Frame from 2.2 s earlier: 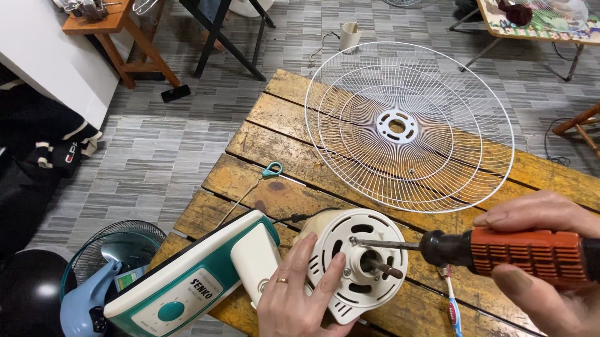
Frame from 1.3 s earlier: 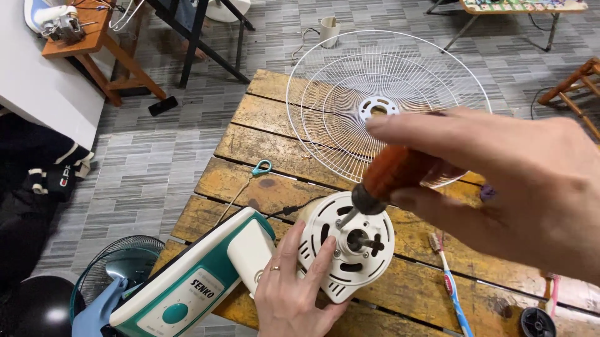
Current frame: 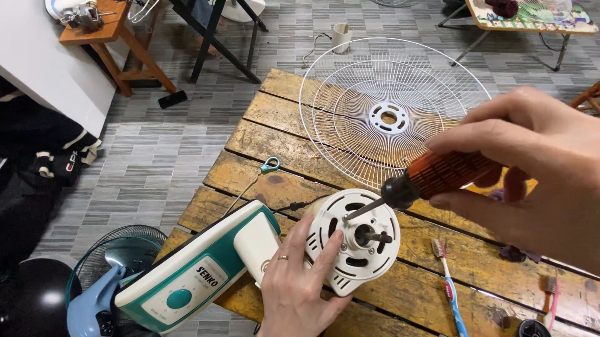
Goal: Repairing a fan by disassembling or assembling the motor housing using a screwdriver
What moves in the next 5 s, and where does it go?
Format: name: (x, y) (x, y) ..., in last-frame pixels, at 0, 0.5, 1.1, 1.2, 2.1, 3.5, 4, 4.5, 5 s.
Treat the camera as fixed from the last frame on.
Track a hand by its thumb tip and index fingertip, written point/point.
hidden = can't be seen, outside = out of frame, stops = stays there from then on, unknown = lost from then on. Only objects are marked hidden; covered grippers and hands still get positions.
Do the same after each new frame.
orange and black screwdriver: (436, 178) (466, 173) (475, 182) (473, 181) (475, 191) (491, 198) (492, 216) (488, 216) (490, 210)
left hand: (351, 282)/(339, 230) (363, 292)/(337, 230) (358, 291)/(330, 224) (342, 257)/(328, 217) (344, 223)/(341, 203) (344, 221)/(340, 212) (344, 222)/(345, 210) (343, 221)/(342, 210) (341, 222)/(340, 211)
right hand: (436, 194)/(430, 148) (462, 195)/(470, 142) (479, 210)/(490, 149) (477, 211)/(489, 149) (490, 212)/(496, 161) (516, 217)/(526, 168) (517, 250)/(527, 203) (512, 249)/(522, 205) (516, 222)/(523, 174)

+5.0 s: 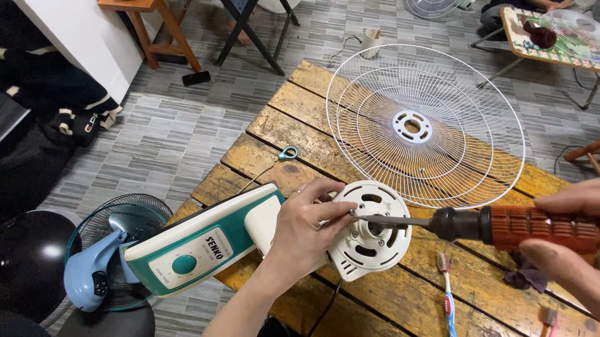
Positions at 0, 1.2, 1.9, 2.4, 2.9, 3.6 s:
orange and black screwdriver: (506, 227) (491, 190) (504, 188) (490, 191) (478, 202) (480, 206)
small silver screw: (353, 214) (354, 214) (362, 206) (361, 205) (360, 209) (362, 212)
right hand: (531, 242)/(546, 197) (513, 180)/(539, 155) (542, 181)/(555, 155) (517, 184)/(539, 159) (495, 205)/(521, 173) (512, 216)/(529, 177)

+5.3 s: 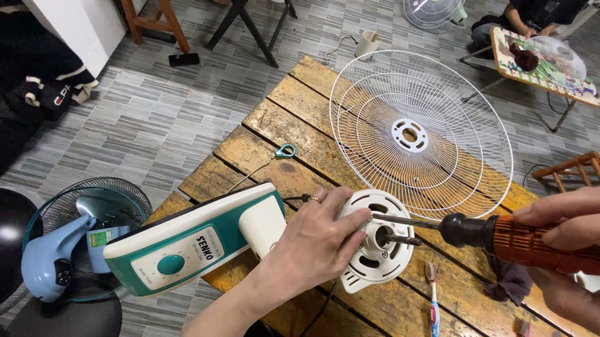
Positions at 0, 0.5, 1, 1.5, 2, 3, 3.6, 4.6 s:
orange and black screwdriver: hidden (504, 240) (482, 245) (496, 226) (496, 224) (497, 218) (498, 208) (511, 207)
white and teal Senko fan body: (262, 232) (264, 232) (266, 231) (268, 233) (265, 232) (260, 227) (262, 225) (275, 224)
left hand: (365, 233)/(364, 215) (366, 233)/(365, 213) (366, 234)/(368, 206) (366, 237)/(367, 210) (367, 232)/(369, 213) (361, 223)/(367, 220) (364, 222)/(372, 213) (368, 220)/(375, 209)

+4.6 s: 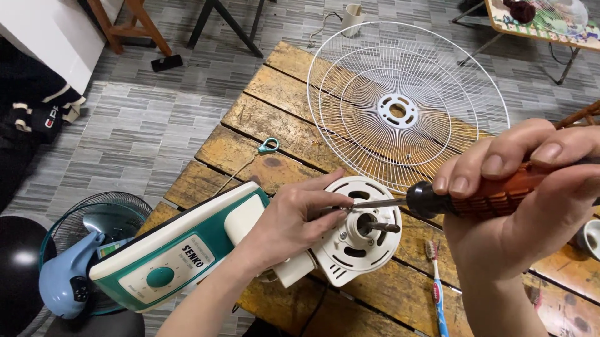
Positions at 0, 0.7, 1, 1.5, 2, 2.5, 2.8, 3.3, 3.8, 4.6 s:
orange and black screwdriver: (478, 197) (476, 202) (475, 204) (460, 208) (457, 221) (472, 221) (477, 225) (466, 205) (473, 206) (548, 195)
white and teal Senko fan body: (249, 232) (247, 233) (246, 234) (245, 236) (247, 237) (246, 238) (247, 239) (248, 241) (248, 240) (242, 241)
left hand: (346, 217)/(353, 203) (344, 216)/(352, 202) (344, 217)/(352, 201) (343, 215)/(352, 200) (343, 217)/(353, 200) (344, 222)/(353, 198) (346, 221)/(355, 199) (346, 223)/(353, 199) (353, 257)/(360, 201) (354, 255)/(356, 197)
right hand: (591, 177)/(546, 164) (591, 195)/(549, 171) (588, 205)/(542, 174) (519, 221)/(512, 173) (469, 255)/(473, 206) (493, 248)/(465, 197) (486, 249)/(464, 196) (500, 220)/(467, 187) (470, 218)/(480, 186) (476, 211)/(542, 161)

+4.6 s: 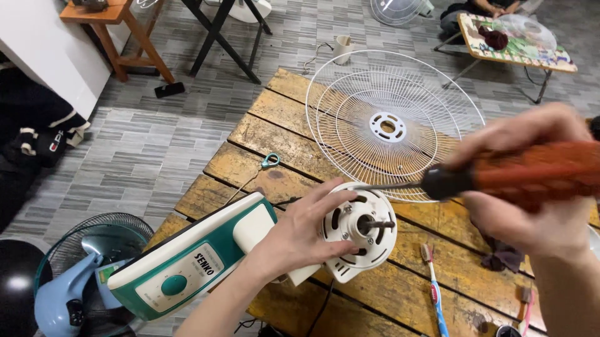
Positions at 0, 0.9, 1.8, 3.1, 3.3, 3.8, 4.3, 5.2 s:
orange and black screwdriver: (502, 176) (448, 238) (444, 240) (445, 182) (435, 180) (454, 204) (451, 227) (456, 223)
white and teal Senko fan body: (255, 239) (252, 237) (254, 239) (258, 243) (260, 243) (261, 244) (261, 251) (268, 253)
small silver screw: hidden hidden hidden (353, 212) (355, 210) (359, 213) (365, 222) (380, 230)
left hand: (356, 248)/(355, 197) (352, 246)/(354, 201) (354, 249)/(355, 200) (358, 253)/(358, 204) (358, 252)/(357, 202) (358, 255)/(353, 192) (387, 276)/(339, 184) (384, 277)/(344, 187)
right hand: (452, 194)/(494, 150) (419, 248)/(431, 240) (405, 256)/(385, 239) (427, 213)/(452, 159) (448, 212)/(441, 149) (452, 219)/(450, 185) (440, 232)/(449, 219) (480, 249)/(445, 212)

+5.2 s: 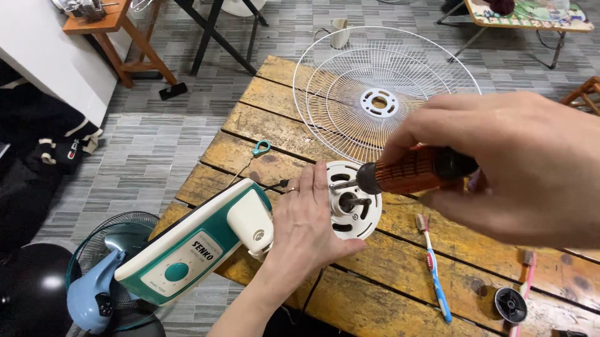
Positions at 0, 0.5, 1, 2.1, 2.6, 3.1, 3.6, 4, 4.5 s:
orange and black screwdriver: (403, 174) (402, 157) (382, 158) (402, 173) (388, 165) (402, 160) (398, 160) (403, 166) (400, 161)
right hand: (427, 198)/(392, 164) (389, 174)/(411, 131) (393, 164)/(379, 139) (399, 192)/(384, 149) (379, 153)/(392, 153) (412, 174)/(391, 113) (388, 181)/(399, 160) (396, 184)/(416, 152) (404, 184)/(396, 131)

